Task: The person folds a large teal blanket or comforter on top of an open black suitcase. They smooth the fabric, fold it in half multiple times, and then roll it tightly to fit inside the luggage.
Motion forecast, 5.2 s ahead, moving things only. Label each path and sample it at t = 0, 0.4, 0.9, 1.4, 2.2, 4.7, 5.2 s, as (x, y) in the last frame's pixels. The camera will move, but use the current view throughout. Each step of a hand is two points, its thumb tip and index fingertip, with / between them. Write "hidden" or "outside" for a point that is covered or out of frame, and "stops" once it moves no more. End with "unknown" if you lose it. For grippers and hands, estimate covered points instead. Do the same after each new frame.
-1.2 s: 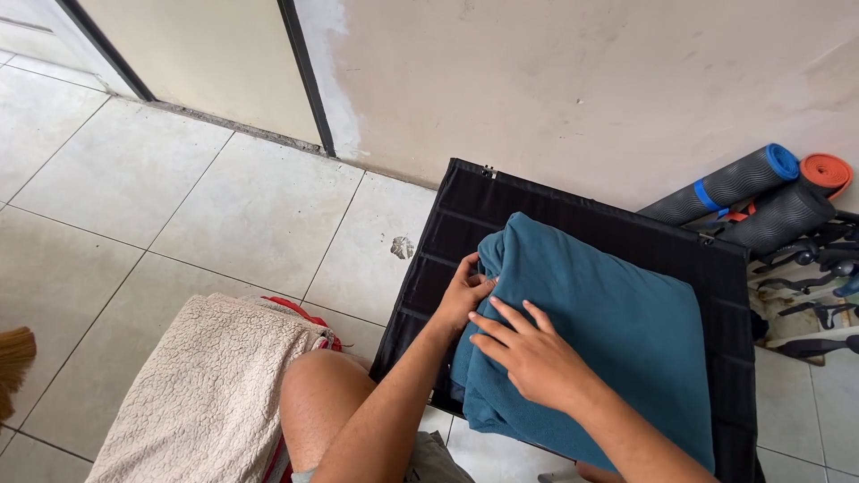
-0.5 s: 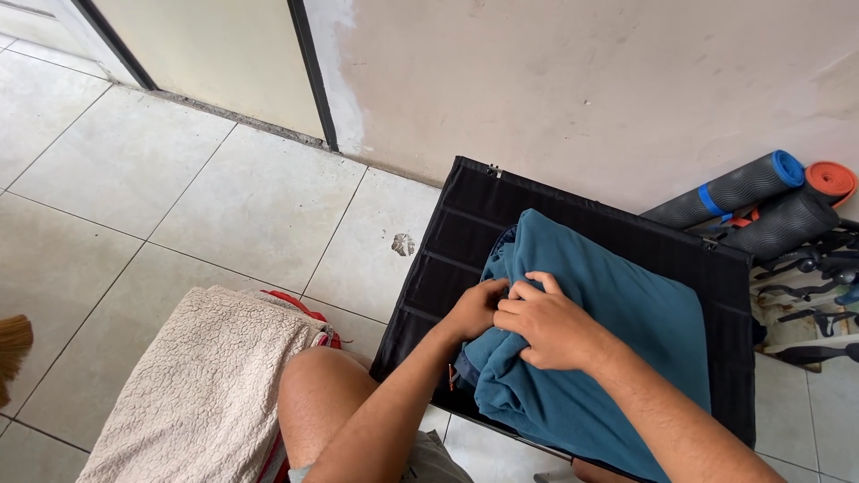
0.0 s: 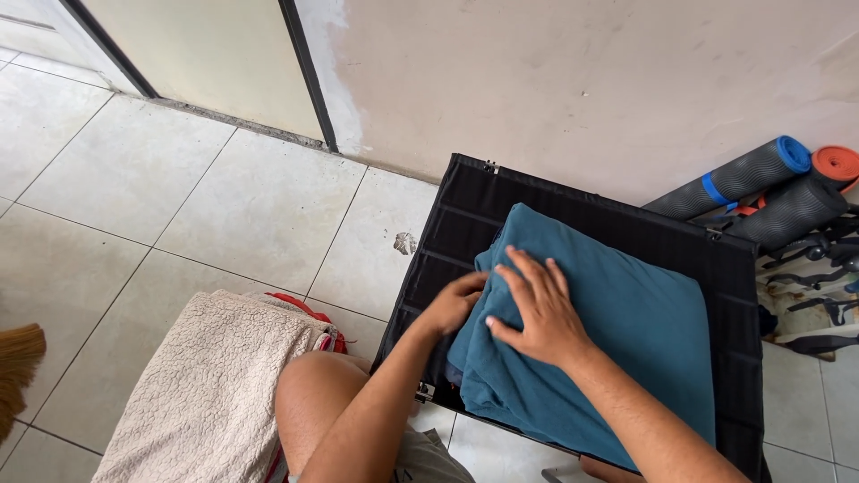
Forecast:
folded teal blanket: (591, 338) (593, 340) (588, 342) (589, 340) (595, 348) (564, 323) (381, 277)
left hand: (491, 294)/(500, 283) (485, 276)/(491, 266) (482, 258)/(485, 258) (490, 318)/(467, 329) (526, 363)/(500, 307) (519, 371)/(507, 338) (223, 398)/(211, 355)
right hand: (491, 318)/(496, 268) (495, 300)/(508, 265) (514, 281)/(497, 265) (488, 265)/(492, 245) (636, 290)/(649, 270) unknown

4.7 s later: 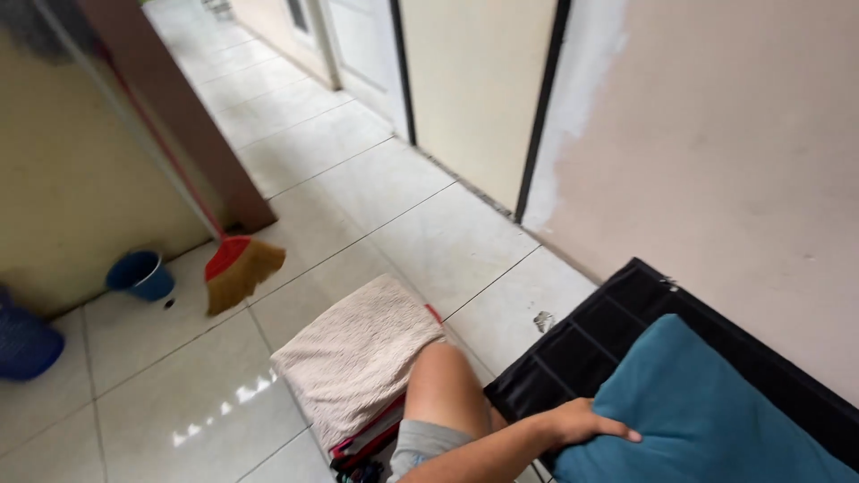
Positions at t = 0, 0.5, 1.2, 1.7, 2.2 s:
folded teal blanket: (698, 423) (542, 305) (366, 341) (367, 339) (375, 341)
left hand: (635, 431)/(629, 417) (428, 309)/(418, 292) (331, 379)/(324, 398) (315, 331)/(284, 315) (353, 341)/(321, 322)

